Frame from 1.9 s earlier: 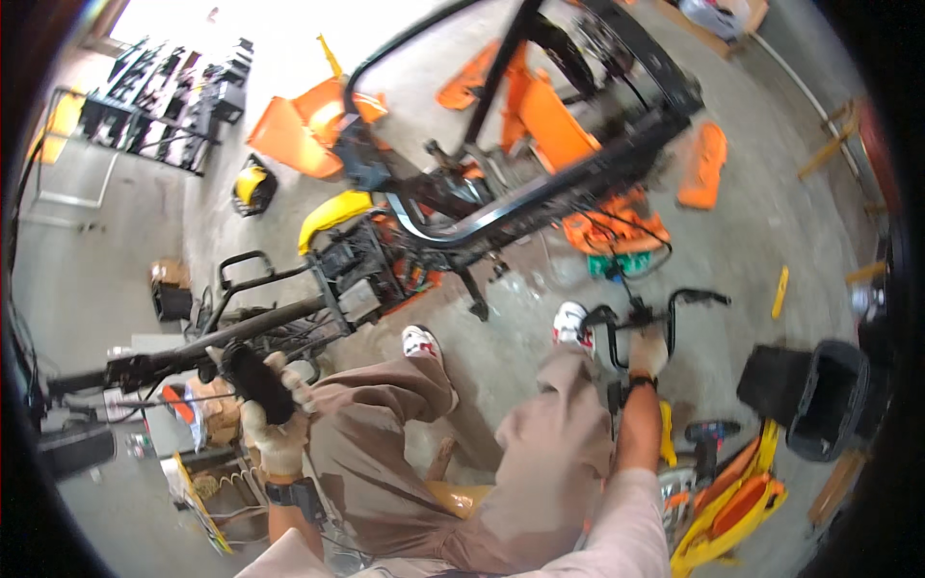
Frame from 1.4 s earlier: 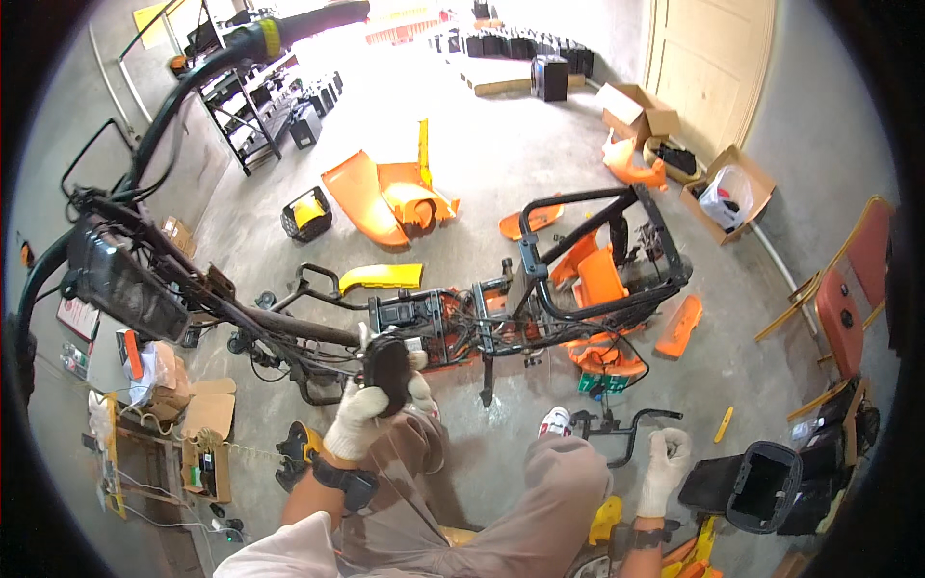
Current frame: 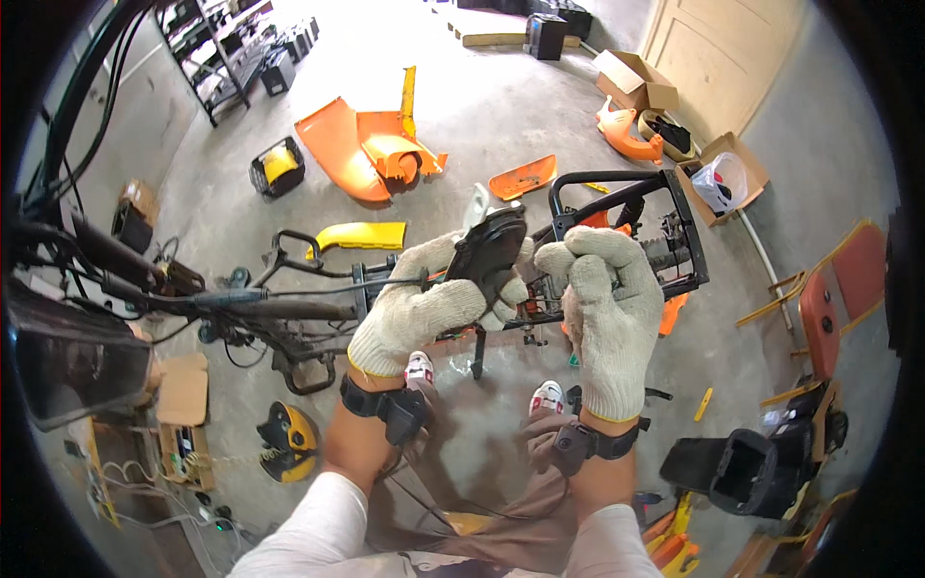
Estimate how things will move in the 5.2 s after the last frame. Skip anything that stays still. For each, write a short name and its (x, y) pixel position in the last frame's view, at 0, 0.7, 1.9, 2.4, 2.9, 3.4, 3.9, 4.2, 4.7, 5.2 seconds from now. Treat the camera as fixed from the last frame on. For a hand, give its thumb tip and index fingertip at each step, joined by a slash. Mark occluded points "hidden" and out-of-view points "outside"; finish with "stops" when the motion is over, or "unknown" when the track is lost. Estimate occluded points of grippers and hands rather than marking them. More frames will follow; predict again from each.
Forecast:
black oval instrument display with metal bracket: (486, 253) (491, 277) (501, 297) (497, 299) (500, 314) (494, 296) (494, 288) (473, 259) (471, 250) (481, 263)
left hand: (475, 290)/(505, 240) (480, 327)/(486, 262) (493, 349)/(510, 281) (489, 355)/(508, 288) (487, 362)/(508, 303) (486, 350)/(469, 282) (494, 342)/(504, 293) (479, 307)/(492, 261) (488, 303)/(484, 260) (498, 310)/(492, 271)
right hand: (576, 259)/(573, 237) (553, 274)/(559, 242) (542, 288)/(570, 250) (538, 293)/(570, 257) (534, 316)/(544, 274) (532, 294)/(531, 256) (545, 276)/(542, 237) (578, 237)/(577, 199) (550, 253)/(549, 223) (539, 264)/(551, 235)

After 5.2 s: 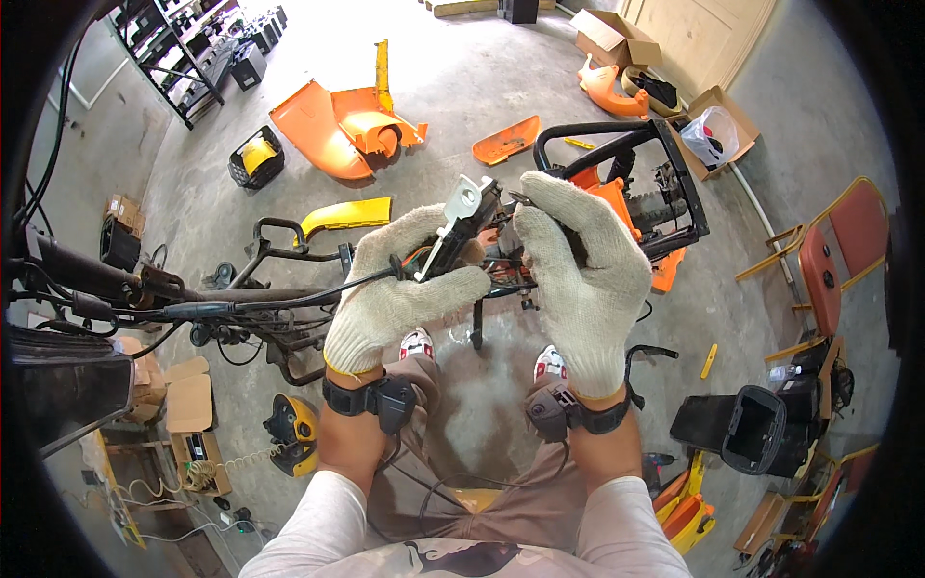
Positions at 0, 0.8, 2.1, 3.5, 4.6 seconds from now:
right hand: (523, 223)/(533, 191) (524, 223)/(531, 187) (514, 222)/(527, 188) (521, 218)/(526, 204) (517, 220)/(524, 207)

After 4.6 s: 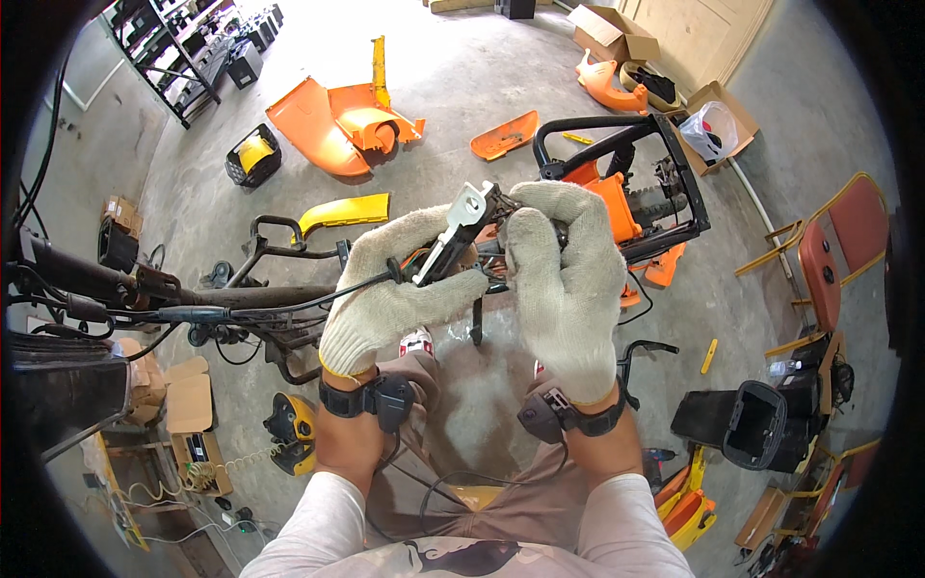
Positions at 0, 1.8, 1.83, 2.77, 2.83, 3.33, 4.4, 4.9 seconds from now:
black oval instrument display with metal bracket: (460, 234) (457, 236) (456, 236) (409, 215) (413, 216) (363, 202) (338, 215) (405, 239)
left hand: (478, 286)/(463, 225) (471, 292)/(461, 226) (471, 293)/(461, 227) (414, 230)/(450, 202) (399, 227)/(451, 200) (324, 196)/(379, 166) (298, 208)/(368, 155) unknown
right hand: (517, 214)/(523, 201) (514, 220)/(518, 229) (513, 221)/(516, 231) (532, 197)/(515, 208) (533, 200)/(518, 200) (517, 266)/(505, 257) (596, 453)/(595, 457) (594, 455)/(590, 460)

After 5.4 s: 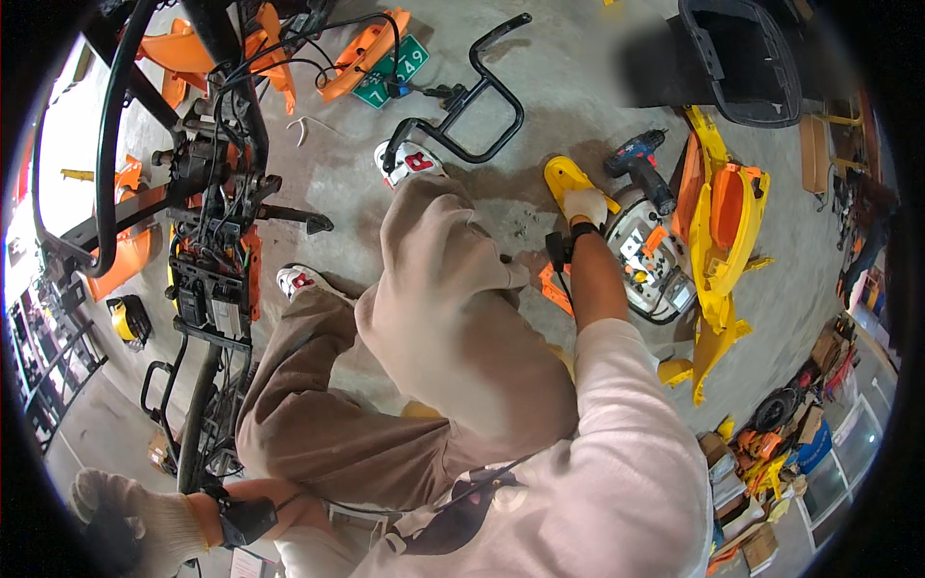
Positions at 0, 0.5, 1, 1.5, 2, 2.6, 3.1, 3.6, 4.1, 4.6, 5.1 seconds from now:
black oval instrument display with metal bracket: (107, 535) (126, 552) (144, 564) (113, 526) (101, 504) (80, 458) (86, 458) (97, 486) (109, 497) stops
right hand: (569, 188)/(580, 198) (552, 236)/(554, 247) (478, 341)/(489, 303) (475, 345)/(477, 341) (122, 465)/(112, 452) unknown

